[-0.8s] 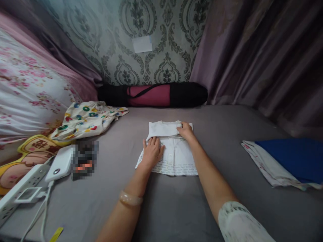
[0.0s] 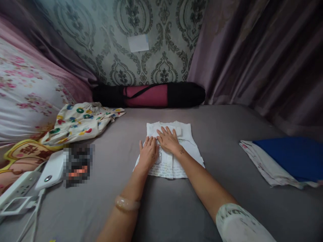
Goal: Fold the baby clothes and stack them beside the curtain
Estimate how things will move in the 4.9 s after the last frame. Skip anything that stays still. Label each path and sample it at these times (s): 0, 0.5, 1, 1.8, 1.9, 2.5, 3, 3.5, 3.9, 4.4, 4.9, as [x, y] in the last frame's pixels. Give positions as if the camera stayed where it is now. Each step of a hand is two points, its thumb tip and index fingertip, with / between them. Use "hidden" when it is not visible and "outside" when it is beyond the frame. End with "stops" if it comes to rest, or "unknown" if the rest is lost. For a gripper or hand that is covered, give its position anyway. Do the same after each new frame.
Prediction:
left hand: [157, 145]/[156, 138] [159, 147]/[157, 139] [157, 144]/[156, 137] [158, 132]/[153, 126] [158, 132]/[152, 126] [151, 131]/[149, 126] [166, 133]/[163, 127] [159, 132]/[150, 126] [153, 131]/[150, 126] [158, 133]/[154, 128] unknown
right hand: [157, 137]/[157, 130] [165, 134]/[169, 126] [168, 133]/[172, 126] [168, 134]/[172, 127] [168, 134]/[172, 127] [169, 134]/[172, 128] [168, 134]/[168, 127] [171, 134]/[174, 127] [174, 133]/[175, 126] [176, 131]/[178, 125] [170, 133]/[170, 127]

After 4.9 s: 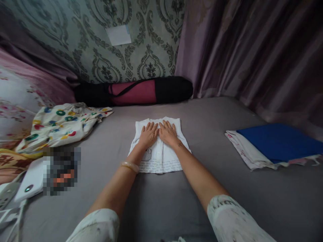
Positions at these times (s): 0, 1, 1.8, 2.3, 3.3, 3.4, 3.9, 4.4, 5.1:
white baby shirt with bear print: [159, 145] [157, 148] [158, 148] [158, 147] [158, 138] [158, 136] [159, 129] stops
right hand: [160, 129]/[159, 123] [166, 191]/[156, 178] [195, 167]/[186, 167] [194, 161]/[181, 158] [184, 138]/[181, 135] [183, 134]/[180, 131] [181, 120]/[181, 121] [180, 123]/[181, 120] [181, 123]/[178, 120]

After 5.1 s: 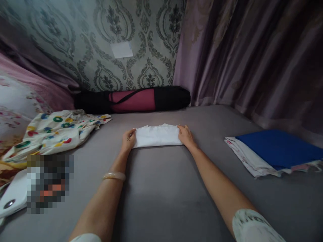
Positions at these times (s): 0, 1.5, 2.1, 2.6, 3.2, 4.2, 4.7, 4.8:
left hand: [135, 133]/[137, 130] [156, 138]/[154, 131] [156, 135]/[156, 129] [155, 134]/[154, 129] [150, 135]/[147, 130] [140, 135]/[135, 131] [132, 137]/[135, 133] [131, 137]/[134, 132]
right hand: [180, 130]/[177, 127] [159, 137]/[156, 130] [159, 135]/[157, 129] [157, 134]/[156, 128] [161, 135]/[162, 128] [172, 131]/[176, 126] [166, 132]/[168, 127] [165, 132]/[168, 127]

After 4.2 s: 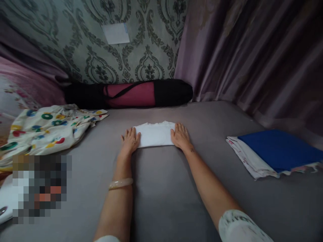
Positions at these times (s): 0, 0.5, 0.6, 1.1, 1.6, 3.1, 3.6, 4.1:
left hand: [139, 133]/[133, 129] [131, 136]/[133, 130] [130, 136]/[132, 130] [134, 146]/[126, 149] [132, 144]/[129, 146] [130, 145]/[128, 146] [123, 150]/[125, 150] [120, 138]/[123, 140]
right hand: [172, 130]/[177, 124] [166, 131]/[169, 125] [166, 131]/[168, 125] [152, 133]/[154, 126] unknown

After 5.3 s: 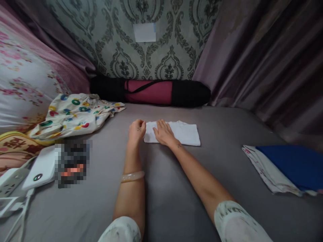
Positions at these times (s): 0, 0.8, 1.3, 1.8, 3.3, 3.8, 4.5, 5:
white baby shirt with bear print: [172, 133] [171, 133] [171, 133] [171, 133] [170, 133] [174, 130] [175, 150] [174, 150]
left hand: [145, 122]/[146, 124] [168, 130]/[167, 127] [167, 129]/[164, 124] [162, 128]/[157, 123] [157, 126]/[157, 124] [157, 122]/[155, 121] [143, 162]/[157, 156] [170, 147]/[171, 139]
right hand: [154, 128]/[157, 121] [172, 129]/[174, 123] [175, 128]/[177, 123] [180, 127]/[184, 123] [188, 126]/[188, 125] [195, 125]/[194, 124] [208, 160]/[195, 159] [178, 148]/[175, 138]

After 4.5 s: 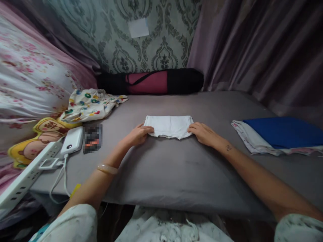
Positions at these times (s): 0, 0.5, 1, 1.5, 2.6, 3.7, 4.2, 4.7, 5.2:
left hand: [143, 136]/[154, 133] [165, 124]/[166, 119] [168, 124]/[166, 118] [166, 124]/[161, 119] [155, 123]/[153, 118] [144, 120]/[147, 115] [139, 120]/[142, 116] [138, 119]/[142, 116] [140, 115]/[143, 115]
right hand: [196, 133]/[187, 134] [171, 124]/[169, 118] [170, 125]/[168, 119] [174, 123]/[176, 118] [181, 122]/[184, 117] [164, 122]/[166, 118] [157, 123]/[161, 118] [151, 124]/[155, 118] [144, 127]/[146, 118]

